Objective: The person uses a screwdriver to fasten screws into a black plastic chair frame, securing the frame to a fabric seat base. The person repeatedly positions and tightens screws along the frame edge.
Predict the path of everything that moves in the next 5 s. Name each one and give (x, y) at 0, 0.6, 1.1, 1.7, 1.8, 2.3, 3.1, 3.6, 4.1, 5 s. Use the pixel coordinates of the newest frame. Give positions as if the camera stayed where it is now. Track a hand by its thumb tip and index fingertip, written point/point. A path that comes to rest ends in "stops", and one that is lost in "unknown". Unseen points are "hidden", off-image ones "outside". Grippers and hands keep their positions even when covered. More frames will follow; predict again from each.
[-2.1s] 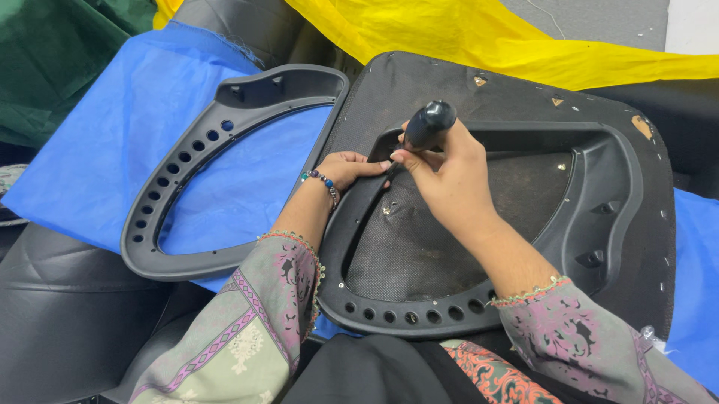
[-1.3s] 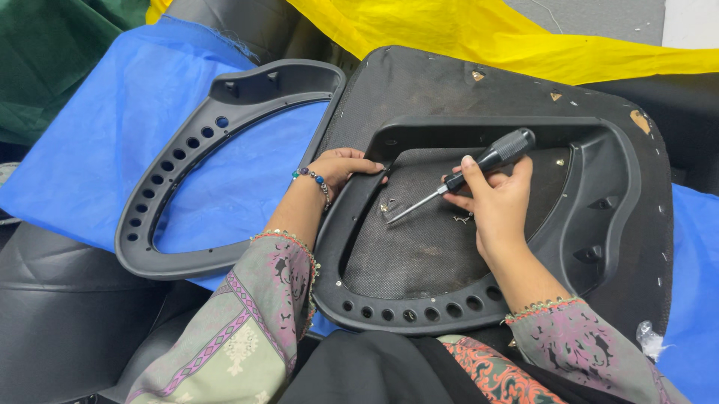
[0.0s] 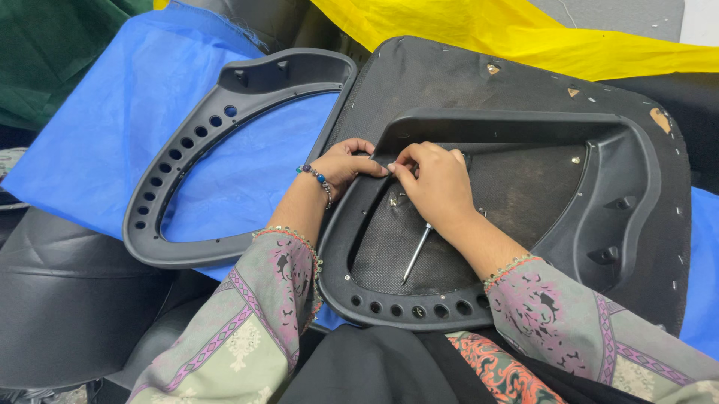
black-handled screwdriver: (428, 229) (428, 229) (428, 229) (428, 229) (428, 229) (467, 229) (475, 218) (463, 199) (474, 139) (466, 127)
left hand: (381, 170)/(376, 152) (384, 173)/(379, 153) (384, 165)/(380, 154) (394, 163)/(375, 157) (394, 164)/(376, 157) (393, 164)/(379, 157) (396, 159)/(382, 153) (393, 163)/(381, 151) stops
right hand: (393, 167)/(403, 169) (393, 162)/(401, 164) (395, 166)/(401, 164) (428, 197)/(433, 187) (429, 195)/(433, 185) (439, 219)/(459, 213) (469, 201)/(462, 200) (457, 206)/(473, 167) (445, 158)/(461, 139) (428, 143)/(448, 124)

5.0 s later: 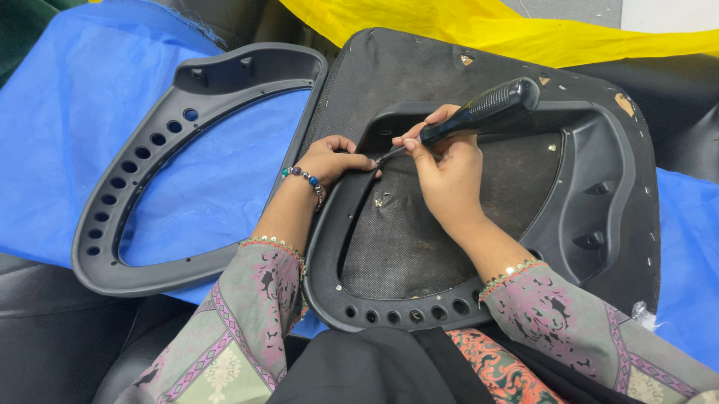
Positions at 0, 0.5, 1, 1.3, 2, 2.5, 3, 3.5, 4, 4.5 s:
black-handled screwdriver: (458, 123) (455, 121) (434, 102) (411, 106) (405, 126) (429, 104) (438, 104) (468, 143) (416, 217) (417, 229)
right hand: (412, 140)/(432, 120) (406, 139)/(424, 122) (393, 128)/(407, 112) (376, 134)/(387, 119) (378, 147)/(384, 137) (393, 142)/(407, 116) (408, 133)/(422, 92) (423, 157)/(444, 131) (422, 224)/(403, 217) (384, 172)/(395, 170)

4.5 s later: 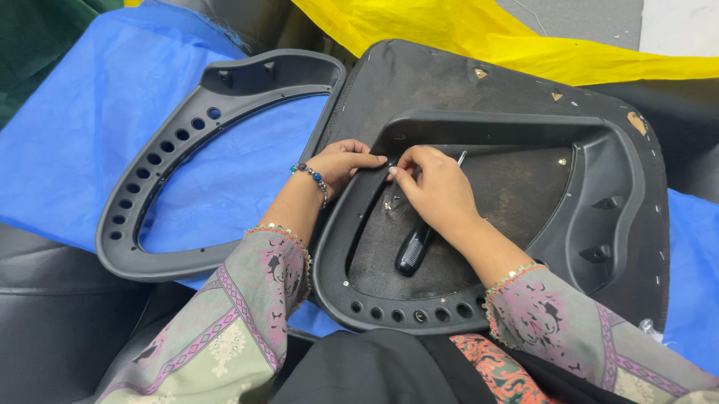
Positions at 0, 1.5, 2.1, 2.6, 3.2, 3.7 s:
black-handled screwdriver: (424, 230) (429, 209) (415, 162) (476, 136) (461, 111) (449, 107)
left hand: (383, 160)/(373, 156) (389, 163)/(371, 156) (389, 164)/(376, 155) (385, 162)/(375, 156) (389, 176)/(388, 161) (390, 175)/(385, 161)
right hand: (395, 173)/(405, 172) (450, 188)/(429, 177) (446, 182)/(443, 171) (421, 154)/(435, 134) (418, 135)/(431, 113) (410, 136)/(417, 117)

